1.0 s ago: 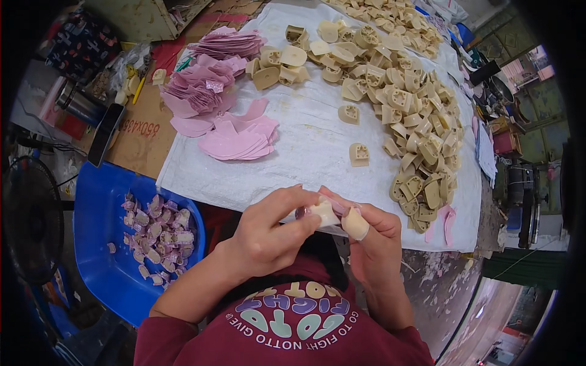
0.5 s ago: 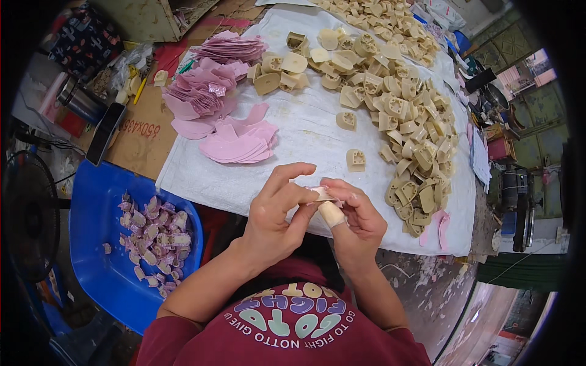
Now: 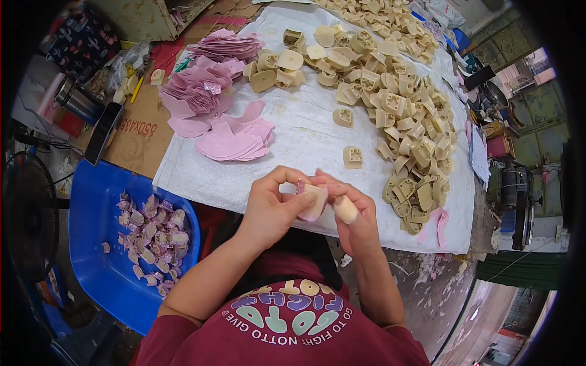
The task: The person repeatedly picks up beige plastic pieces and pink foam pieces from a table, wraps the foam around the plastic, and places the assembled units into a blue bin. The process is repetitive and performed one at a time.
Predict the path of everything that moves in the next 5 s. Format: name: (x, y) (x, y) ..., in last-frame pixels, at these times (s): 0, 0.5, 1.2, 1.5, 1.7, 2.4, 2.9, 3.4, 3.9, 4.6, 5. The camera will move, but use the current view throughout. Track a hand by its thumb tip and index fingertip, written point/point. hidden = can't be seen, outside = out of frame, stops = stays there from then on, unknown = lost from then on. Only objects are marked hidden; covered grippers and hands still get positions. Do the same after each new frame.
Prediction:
beige plastic piece with glittery pink wrap: (311, 201) (305, 205) (296, 193) (299, 195) (294, 198) (309, 195) (314, 211) (309, 208) (315, 195) (313, 192) (316, 187)
left hand: (311, 195)/(309, 187) (310, 198)/(301, 193) (289, 183)/(292, 151) (290, 173)/(294, 147) (287, 165)/(292, 146) (297, 196)/(296, 149) (298, 217)/(330, 175) (301, 219)/(307, 191) (320, 205)/(303, 184) (308, 196)/(306, 177) (305, 190)/(315, 165)
right hand: (329, 205)/(325, 192) (319, 197)/(317, 190) (307, 206)/(305, 167) (306, 191)/(296, 167) (298, 199)/(290, 173) (308, 210)/(305, 172) (325, 192)/(312, 190) (323, 198)/(315, 190) (332, 183)/(319, 176) (328, 190)/(317, 167) (325, 191)/(305, 201)

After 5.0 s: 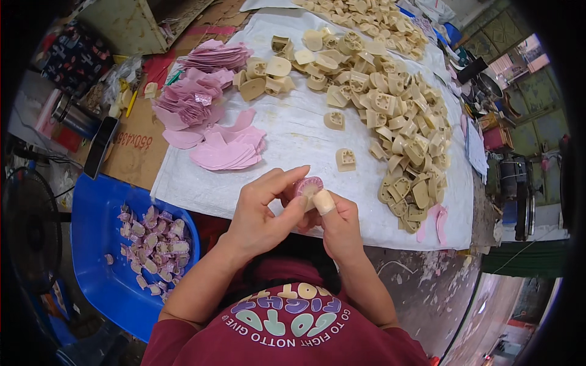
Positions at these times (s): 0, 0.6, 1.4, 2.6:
left hand: (297, 196)/(306, 171) (303, 211)/(305, 188) (304, 209)/(304, 189) (160, 202)/(148, 182)
right hand: (317, 196)/(299, 207) (340, 185)/(322, 206) (317, 199)/(310, 185) (241, 159)/(239, 145)

